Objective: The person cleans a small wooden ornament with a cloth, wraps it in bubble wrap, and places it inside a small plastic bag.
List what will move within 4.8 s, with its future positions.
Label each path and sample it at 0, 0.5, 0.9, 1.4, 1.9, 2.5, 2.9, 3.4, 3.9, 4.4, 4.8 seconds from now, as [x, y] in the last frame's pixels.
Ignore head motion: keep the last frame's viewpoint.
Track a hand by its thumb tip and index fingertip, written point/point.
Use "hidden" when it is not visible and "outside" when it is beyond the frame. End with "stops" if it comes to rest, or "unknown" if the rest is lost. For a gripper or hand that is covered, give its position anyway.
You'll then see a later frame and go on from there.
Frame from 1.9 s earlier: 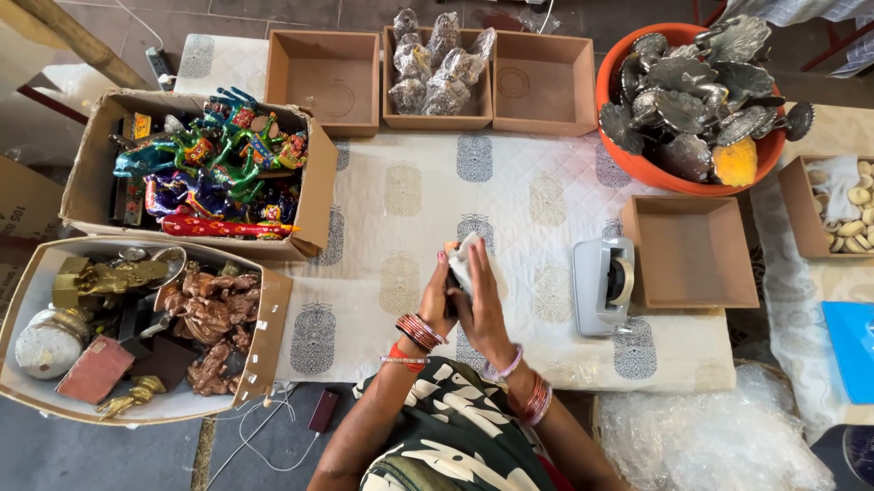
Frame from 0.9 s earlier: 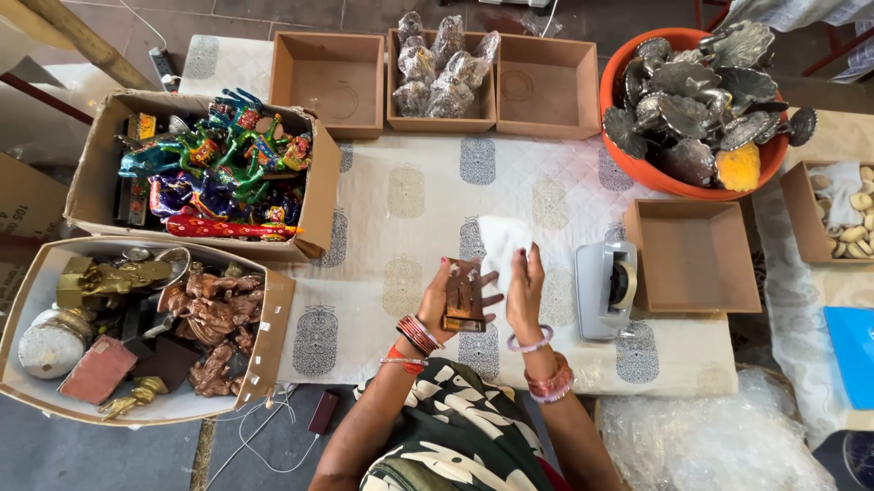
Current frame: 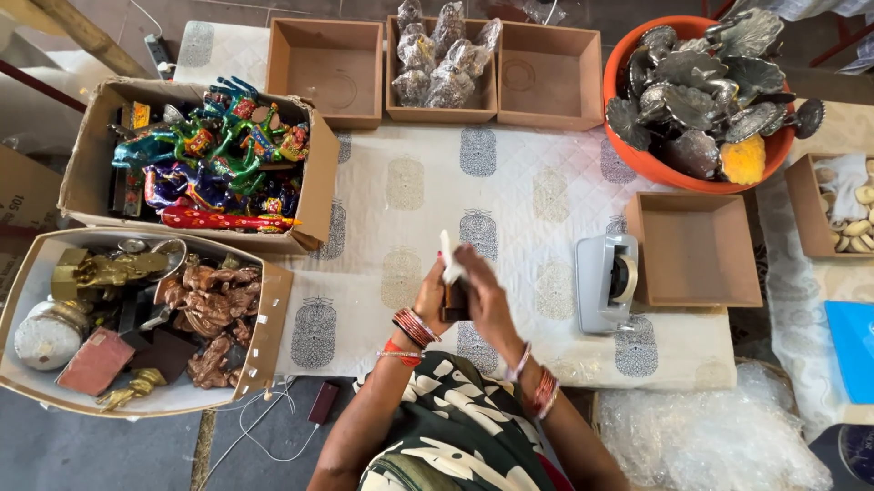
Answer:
small brown carved ornament: [453, 297] [450, 294] [438, 302] [442, 301] [443, 301] [456, 287] [446, 282] [445, 309] [448, 312] [442, 259] [453, 261]
white cleaning cloth: [449, 259] [461, 247] [444, 267] [445, 263] [443, 267] [476, 244] [460, 273] [450, 275] [450, 268] [447, 283] [450, 288]
left hand: [442, 256]/[468, 254] [439, 256]/[463, 250] [425, 253]/[456, 240] [425, 254]/[455, 252] [432, 254]/[458, 243] [435, 254]/[471, 256] [434, 258]/[434, 261] [436, 262]/[459, 252] [437, 264]/[462, 267] [424, 249]/[453, 240] [436, 252]/[464, 240]
right hand: [468, 284]/[450, 256] [463, 278]/[448, 252] [449, 302]/[432, 277] [451, 296]/[434, 272] [454, 291]/[435, 269] [489, 268]/[479, 252] [465, 299]/[457, 281] [457, 307]/[446, 279] [465, 299]/[440, 276] [471, 314]/[440, 298] [464, 320]/[440, 304]

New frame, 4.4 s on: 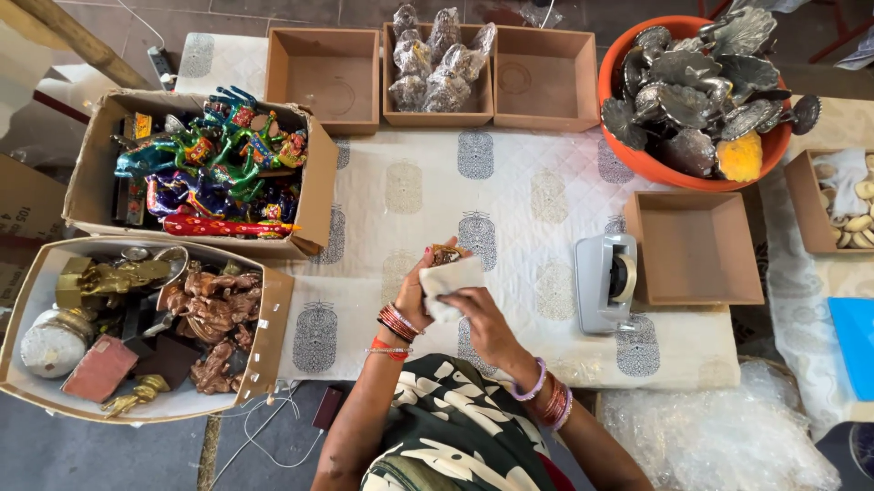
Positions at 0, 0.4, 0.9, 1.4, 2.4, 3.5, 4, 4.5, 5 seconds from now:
small brown carved ornament: [445, 259] [457, 261] [455, 257] [458, 258] [460, 263] [462, 297] [458, 301] [459, 270] [449, 270]
white cleaning cloth: [451, 284] [454, 288] [451, 287] [454, 287] [457, 290] [466, 256] [458, 265] [441, 292] [448, 294]
left hand: [427, 249]/[456, 240] [439, 252]/[468, 240] [435, 250]/[465, 240] [437, 250]/[471, 245] [439, 259]/[471, 262] [449, 262]/[475, 267] [435, 255]/[473, 263] [424, 244]/[473, 249] [427, 245]/[464, 239]
right hand: [474, 314]/[443, 298] [468, 320]/[443, 304] [469, 322]/[442, 302] [478, 342]/[438, 306] [477, 299]/[447, 296] [469, 268]/[467, 250] [464, 285]/[457, 264] [448, 308]/[440, 296] [470, 305]/[446, 297]

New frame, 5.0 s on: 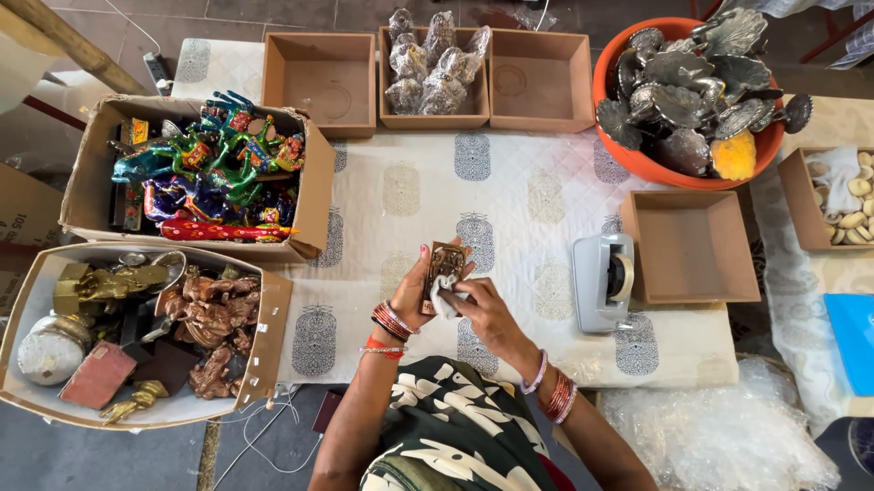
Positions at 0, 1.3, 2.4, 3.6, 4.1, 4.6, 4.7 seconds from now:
small brown carved ornament: [445, 270] [453, 269] [449, 269] [420, 269] [427, 265] [433, 276] [429, 273]
white cleaning cloth: [445, 295] [432, 294] [425, 302] [449, 286] [427, 303] [436, 290] [453, 270]
left hand: [423, 245]/[459, 239] [411, 246]/[465, 247] [409, 243]/[464, 240] [409, 250]/[430, 234] [411, 250]/[431, 234] [427, 270]/[446, 261] [433, 266]/[447, 259]
right hand: [467, 305]/[443, 298] [446, 311]/[431, 296] [452, 312]/[428, 300] [462, 300]/[448, 284] [437, 321]/[424, 308] [454, 306]/[434, 291] [468, 287]/[457, 265]

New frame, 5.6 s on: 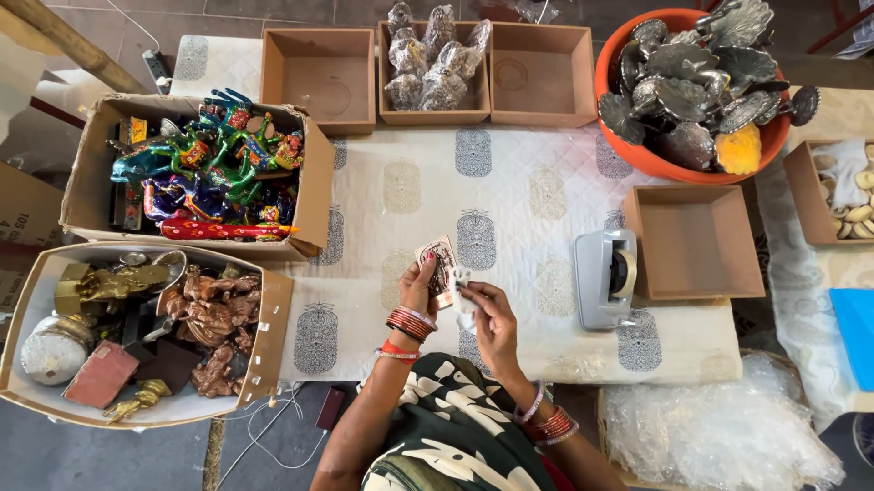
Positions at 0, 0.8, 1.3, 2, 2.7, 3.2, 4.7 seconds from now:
small brown carved ornament: [438, 271] [461, 290] [467, 291] [456, 272] [461, 285] [456, 282] [434, 269]
white cleaning cloth: [463, 297] [472, 257] [479, 247] [441, 289] [477, 249] [469, 248] [425, 266]
left hand: [431, 257]/[435, 255] [447, 259]/[483, 267] [454, 264]/[481, 275] [432, 257]/[472, 260] [438, 260]/[471, 270] [437, 257]/[467, 255] [406, 244]/[452, 253]
right hand: [475, 309]/[464, 289] [482, 277]/[476, 256] [487, 270]/[479, 249] [457, 311]/[441, 292] [489, 274]/[473, 252] [476, 269]/[465, 249] [438, 293]/[419, 270]

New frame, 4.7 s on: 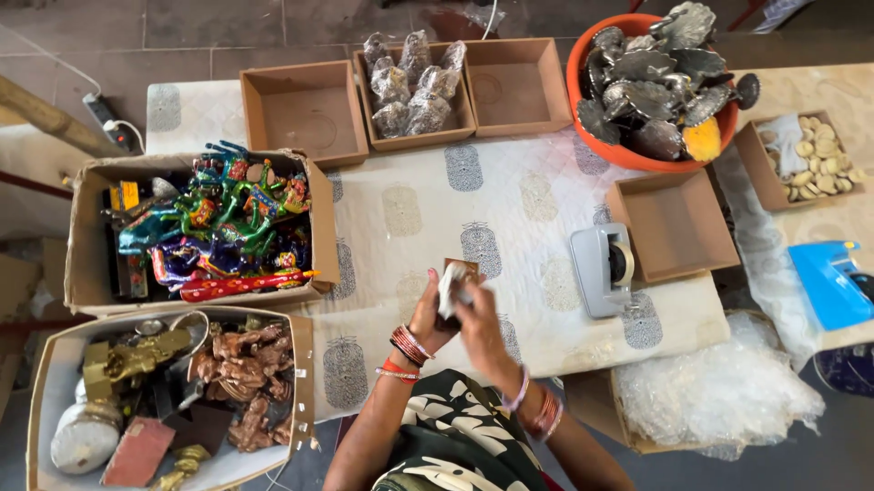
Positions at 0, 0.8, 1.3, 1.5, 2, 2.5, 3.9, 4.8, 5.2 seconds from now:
small brown carved ornament: [459, 289] [474, 304] [493, 293] [517, 305] [490, 311] [473, 314] [500, 302] [491, 307] [489, 305]
white cleaning cloth: [451, 288] [483, 258] [544, 264] [543, 263] [484, 271] [474, 285] [492, 321] [479, 273] [479, 286]
left hand: [428, 270]/[472, 270] [440, 279]/[481, 284] [469, 298]/[482, 288] [490, 292]/[493, 274] [459, 281]/[477, 291] [455, 273]/[485, 266] [473, 274]/[500, 271] [467, 272]/[486, 271] [461, 266]/[486, 266]
right hand: [467, 311]/[447, 293] [495, 278]/[481, 263] [577, 250]/[545, 247] [549, 270]/[539, 253] [499, 294]/[488, 269] [495, 307]/[473, 279] [518, 336]/[500, 318] [498, 288]/[480, 270] [495, 294]/[477, 285]

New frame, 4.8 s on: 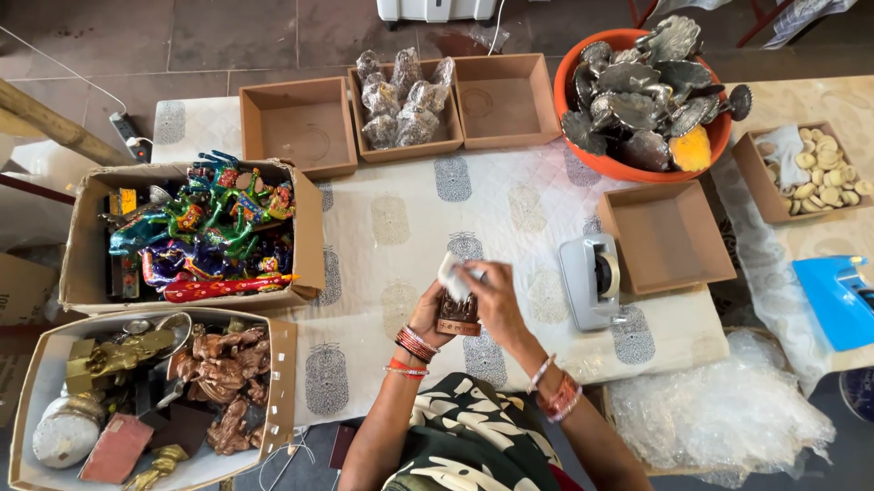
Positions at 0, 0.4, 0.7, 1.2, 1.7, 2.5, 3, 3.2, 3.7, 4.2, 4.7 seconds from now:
small brown carved ornament: [459, 307] [455, 303] [454, 279] [446, 280] [454, 284] [455, 284] [451, 300] [453, 298] [426, 309] [500, 302] [500, 302]
white cleaning cloth: [455, 276] [452, 286] [446, 303] [442, 309] [445, 294] [440, 299] [571, 286] [612, 285] [647, 290] stops
left hand: [442, 273]/[463, 274] [436, 267]/[461, 268] [432, 266]/[461, 273] [427, 269]/[455, 263] [435, 272]/[462, 276] [426, 270]/[460, 270] [434, 295]/[440, 286] [438, 297]/[439, 282] [409, 302]/[395, 286] [531, 308]/[537, 301] [663, 403]/[670, 375]
right hand: [475, 290]/[454, 272] [469, 296]/[449, 286] [476, 319]/[444, 308] [469, 322]/[445, 321] [455, 309]/[446, 300] [453, 315]/[437, 305] [517, 314]/[522, 283] [552, 330]/[559, 307] [694, 427]/[711, 436] [690, 438]/[693, 435] [659, 419]/[668, 420]

